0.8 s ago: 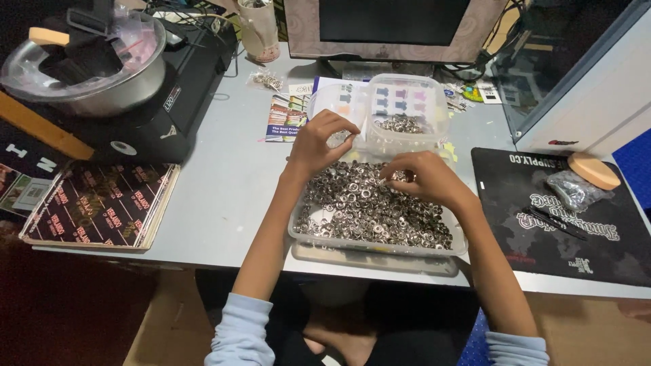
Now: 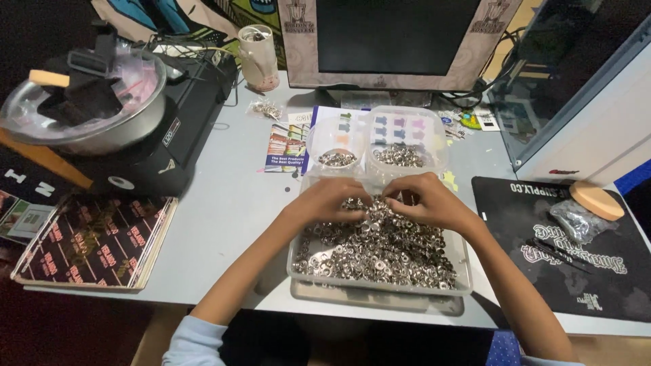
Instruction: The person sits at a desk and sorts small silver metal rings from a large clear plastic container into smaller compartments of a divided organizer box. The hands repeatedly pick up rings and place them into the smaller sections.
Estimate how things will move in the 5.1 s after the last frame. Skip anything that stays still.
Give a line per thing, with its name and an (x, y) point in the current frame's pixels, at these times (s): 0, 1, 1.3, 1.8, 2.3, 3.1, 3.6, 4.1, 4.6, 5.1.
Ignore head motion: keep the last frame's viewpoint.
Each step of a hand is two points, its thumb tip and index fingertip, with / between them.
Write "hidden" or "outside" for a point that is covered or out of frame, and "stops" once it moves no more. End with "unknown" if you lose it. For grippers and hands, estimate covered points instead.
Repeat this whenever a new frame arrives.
small silver metal ring: hidden hidden hidden (374, 191) (375, 188) (358, 162) hidden hidden hidden hidden
left hand: (366, 216)/(367, 207) (362, 213)/(359, 205) (354, 208)/(359, 198) (371, 201)/(371, 188) (374, 197)/(376, 183) (358, 168)/(359, 163) (339, 141)/(346, 126) (367, 183)/(374, 176) (369, 195)/(369, 188) (362, 200)/(368, 189)
right hand: (386, 201)/(380, 198) (376, 236)/(373, 230) (384, 202)/(373, 197) (381, 196)/(377, 188) (384, 191)/(380, 185) (384, 184)/(377, 181) (380, 197)/(374, 192) (390, 193)/(378, 186) (383, 193)/(377, 188) (384, 184)/(377, 179)

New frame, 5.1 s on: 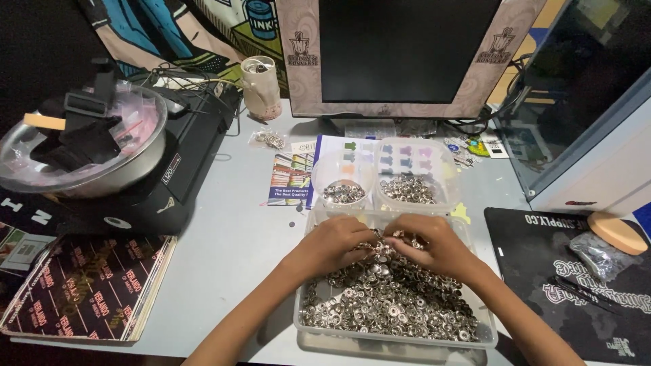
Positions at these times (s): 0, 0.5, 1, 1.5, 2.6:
right hand: (389, 240)/(381, 235) (422, 201)/(420, 183) (394, 263)/(383, 254) (394, 249)/(385, 240) (386, 254)/(372, 242)

